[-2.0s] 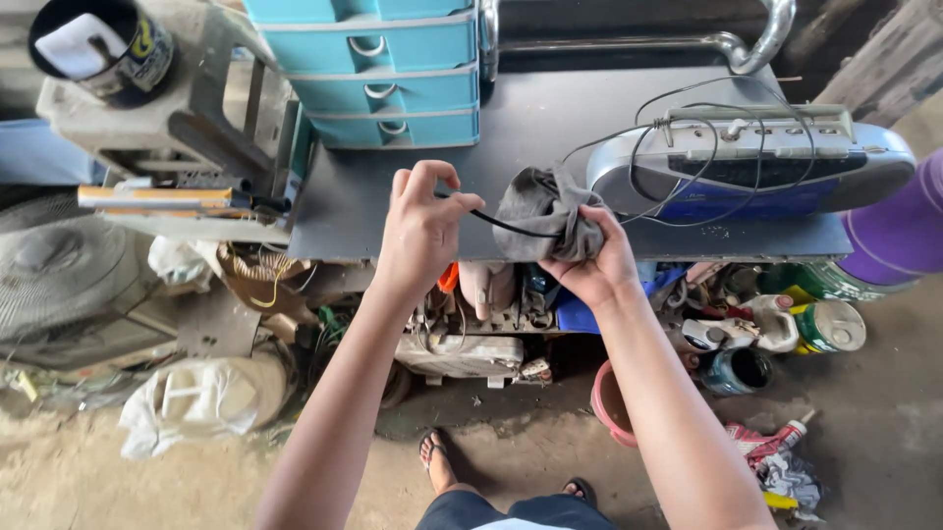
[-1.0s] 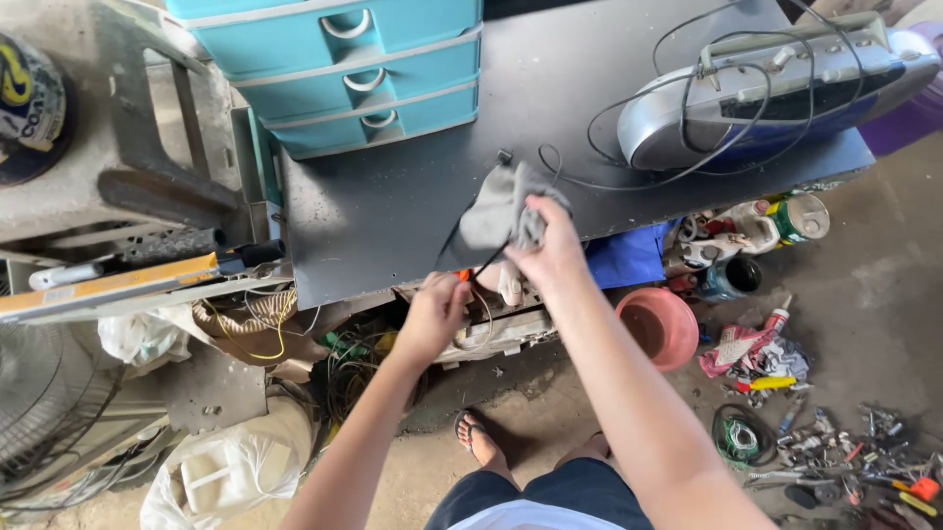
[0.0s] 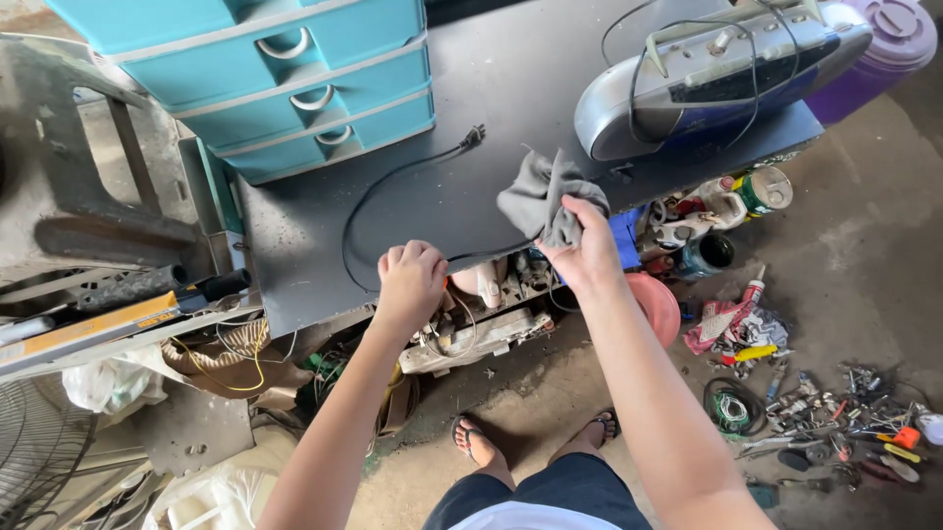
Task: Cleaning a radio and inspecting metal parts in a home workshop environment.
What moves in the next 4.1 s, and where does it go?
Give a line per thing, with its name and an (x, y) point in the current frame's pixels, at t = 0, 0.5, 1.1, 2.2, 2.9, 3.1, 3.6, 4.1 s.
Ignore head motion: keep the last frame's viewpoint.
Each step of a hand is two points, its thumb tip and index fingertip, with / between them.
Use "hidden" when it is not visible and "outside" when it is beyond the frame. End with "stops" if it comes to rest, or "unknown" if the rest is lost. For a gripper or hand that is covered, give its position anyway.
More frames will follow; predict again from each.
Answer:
grey cleaning rag: (551, 197) (572, 265) (725, 343) (835, 370) (759, 318) (772, 310) (753, 376) (800, 354)
black power cord: (508, 247) (536, 274) (683, 348) (781, 424) (753, 379) (736, 355) (720, 352) (758, 394)
left hand: (443, 264)/(441, 262) (532, 261)/(534, 262) (714, 347)/(696, 350) (763, 392)/(734, 392) (776, 419)/(736, 424) (770, 415)/(735, 431) (719, 327)/(705, 342) (785, 408)/(755, 400)
right hand: (568, 201)/(572, 192) (573, 270)/(570, 263) (729, 354)/(725, 336) (830, 378)/(834, 355) (800, 318)/(778, 308) (795, 311)/(781, 302) (739, 389)/(775, 356) (791, 359)/(792, 347)

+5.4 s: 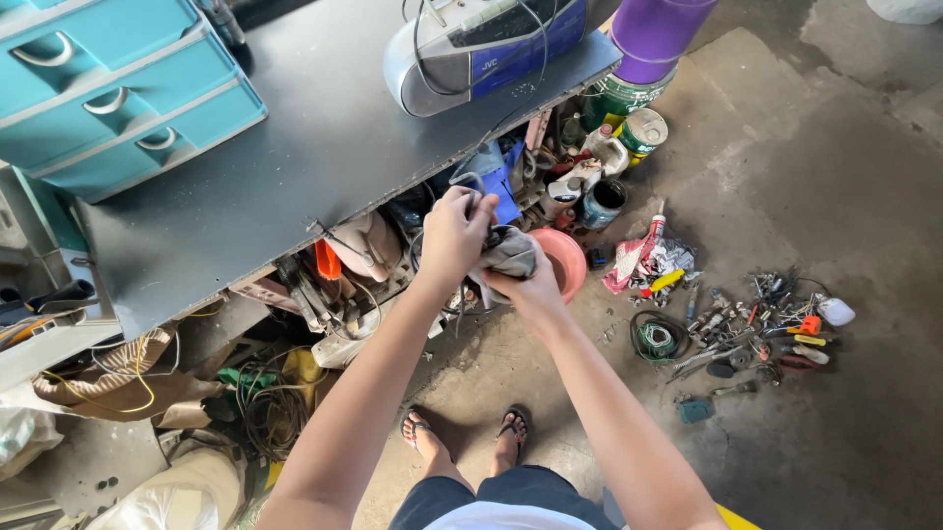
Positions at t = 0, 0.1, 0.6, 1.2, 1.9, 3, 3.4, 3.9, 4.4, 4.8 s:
grey cleaning rag: (507, 256) (496, 268) (467, 259) (461, 232) (494, 249) (464, 207) (460, 204) (459, 215) (469, 179) (467, 174)
black power cord: (474, 218) (466, 214) (443, 246) (457, 290) (476, 244) (446, 261) (449, 230) (449, 233) (462, 163) (447, 200)
left hand: (500, 204)/(479, 215) (478, 199)/(474, 223) (454, 273)/(450, 267) (459, 303)/(450, 303) (481, 222)/(475, 225) (459, 275)/(453, 286) (448, 225)/(444, 229) (466, 228)/(463, 242) (457, 141)/(455, 145) (446, 172)/(453, 182)
right hand: (485, 271)/(500, 238) (497, 278)/(502, 251) (461, 245)/(455, 237) (477, 211)/(466, 216) (470, 255)/(495, 234) (480, 183)/(463, 186) (455, 203)/(471, 191) (460, 202)/(469, 198) (451, 191)/(470, 173) (479, 158)/(491, 155)

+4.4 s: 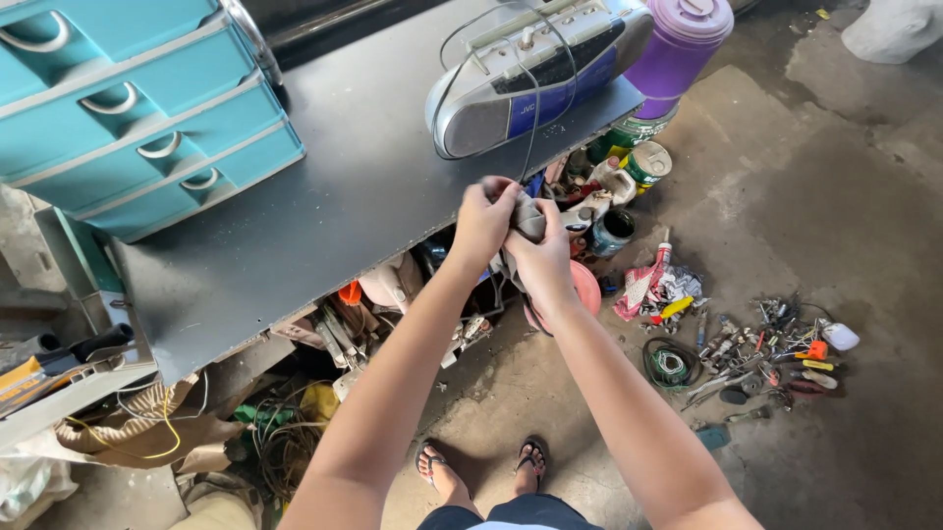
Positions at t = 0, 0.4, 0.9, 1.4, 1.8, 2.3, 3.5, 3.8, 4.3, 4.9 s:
grey cleaning rag: (520, 215) (516, 209) (500, 177) (509, 180) (507, 197) (464, 195) (546, 170) (538, 177) (477, 185) (551, 186)
black power cord: (511, 199) (492, 234) (501, 241) (485, 171) (470, 172) (452, 186) (506, 163) (503, 180) (471, 210) (477, 209)
left hand: (506, 179)/(502, 181) (490, 206)/(494, 215) (489, 261)/(488, 262) (495, 157)/(502, 178) (468, 150)/(472, 170) (470, 217)/(462, 215) (504, 126)/(495, 138) (501, 140)/(500, 147) (475, 205)/(468, 208) (479, 175)/(466, 192)
right hand: (504, 226)/(520, 209) (530, 195)/(537, 190) (523, 155)/(520, 154) (506, 177)/(515, 157) (507, 195)/(511, 174) (461, 180)/(455, 173) (531, 182)/(542, 157) (545, 157)/(544, 153) (492, 158)/(492, 147) (562, 166)/(569, 164)

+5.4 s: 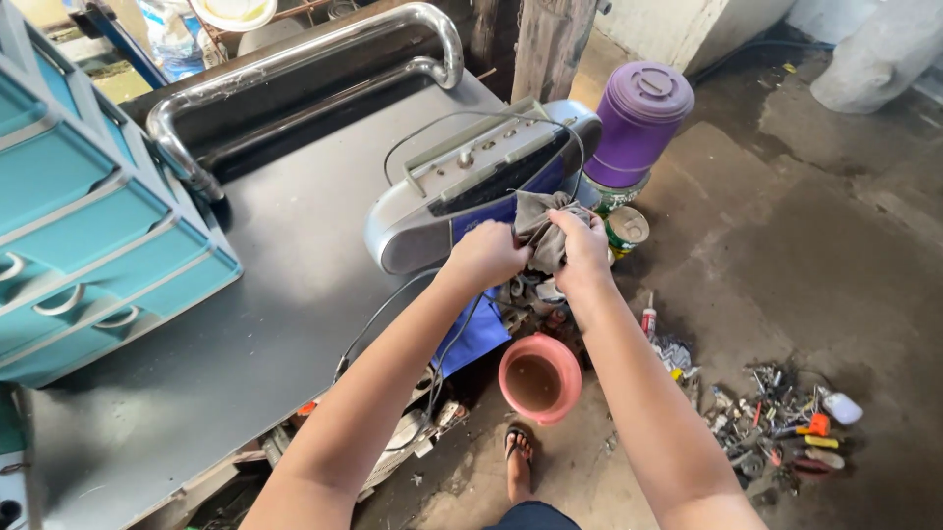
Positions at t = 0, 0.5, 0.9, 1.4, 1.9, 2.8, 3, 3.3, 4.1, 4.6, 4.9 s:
grey cleaning rag: (547, 228) (533, 206) (517, 172) (516, 160) (454, 187) (390, 169) (417, 146) (387, 157) (399, 126) (394, 218) (353, 178)
black power cord: (494, 265) (499, 213) (464, 229) (377, 196) (412, 172) (359, 231) (289, 233) (289, 230) (296, 217) (306, 224) (302, 206)
left hand: (526, 251)/(512, 254) (493, 202)/(492, 170) (498, 215)/(464, 234) (384, 159)/(372, 177) (436, 151)/(427, 172) (373, 220)/(367, 236) (296, 190)/(304, 203) (273, 179)/(286, 207) (259, 176)/(258, 174) (272, 170)/(251, 140) (272, 171)/(261, 127)
right hand: (553, 210)/(568, 204) (549, 180)/(547, 180) (535, 151)/(528, 158) (507, 140)/(518, 125) (438, 190)/(454, 161) (392, 138)/(400, 142) (409, 120)/(400, 130) (381, 127)/(385, 132) (375, 114)/(394, 88) (371, 218)/(378, 216) (338, 165)/(342, 153)

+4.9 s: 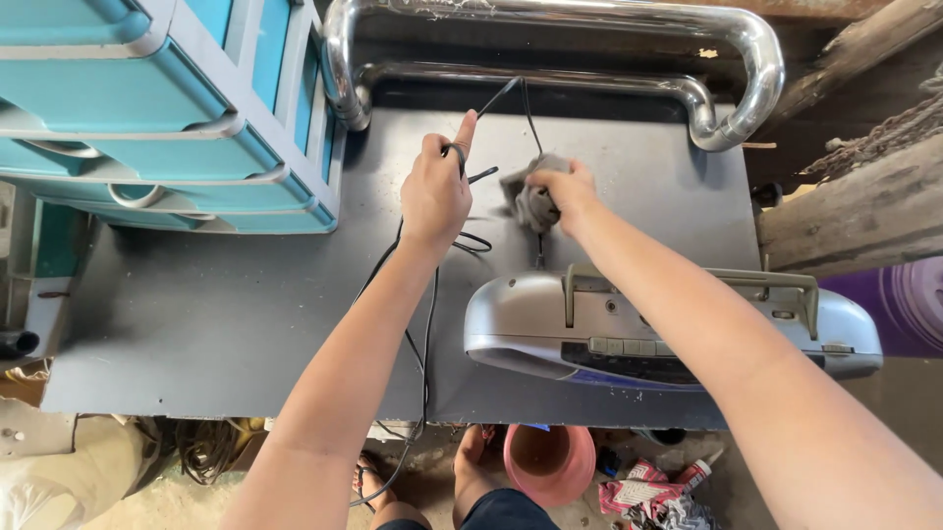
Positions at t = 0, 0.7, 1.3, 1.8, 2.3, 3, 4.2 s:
grey cleaning rag: (536, 193) (489, 182) (267, 263) (225, 309) stops
black power cord: (460, 213) (411, 226) (414, 244) (406, 293) (434, 359) outside (690, 455)
left hand: (453, 168)/(476, 115) (422, 190)/(397, 216) (263, 279)/(292, 277) (284, 328)/(262, 290) (408, 333)/(419, 287) outside (666, 486)/(683, 479)
right hand: (531, 179)/(546, 162) (477, 192)/(501, 136) (247, 286)/(273, 230) (378, 326)/(356, 289) (407, 422)/(374, 392) outside (717, 401)/(750, 385)

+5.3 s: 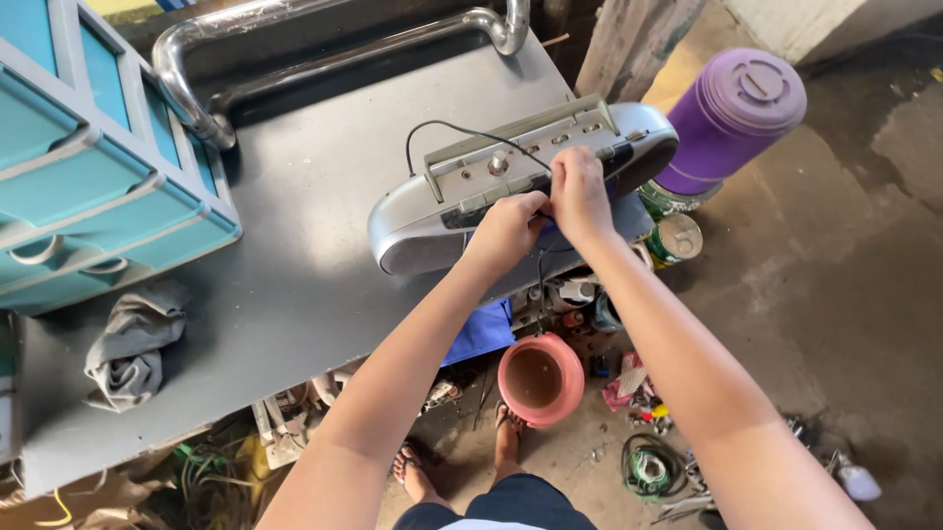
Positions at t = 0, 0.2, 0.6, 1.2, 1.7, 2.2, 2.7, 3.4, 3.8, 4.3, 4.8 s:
black power cord: (545, 203) (548, 189) (485, 196) (492, 219) (527, 209) (577, 165) (579, 150) (610, 144) (586, 114) (509, 122) (449, 158)
left hand: (540, 222)/(548, 210) (544, 214)/(554, 202) (449, 179)/(453, 136) (432, 147)/(423, 123) (457, 174)/(452, 162) (550, 156)/(522, 138) (545, 139)/(542, 136) (632, 147)/(577, 112) (557, 118)/(557, 108) (471, 138)/(469, 146) (365, 200)/(367, 203)
right hand: (558, 166)/(559, 161) (543, 172)/(545, 154) (501, 205)/(495, 195) (531, 223)/(529, 227) (560, 194)/(583, 192) (603, 164)/(614, 168) (619, 128)/(632, 127) (624, 75)/(618, 71) (601, 91)/(594, 92) (596, 128)/(572, 96) (577, 125)/(568, 120)

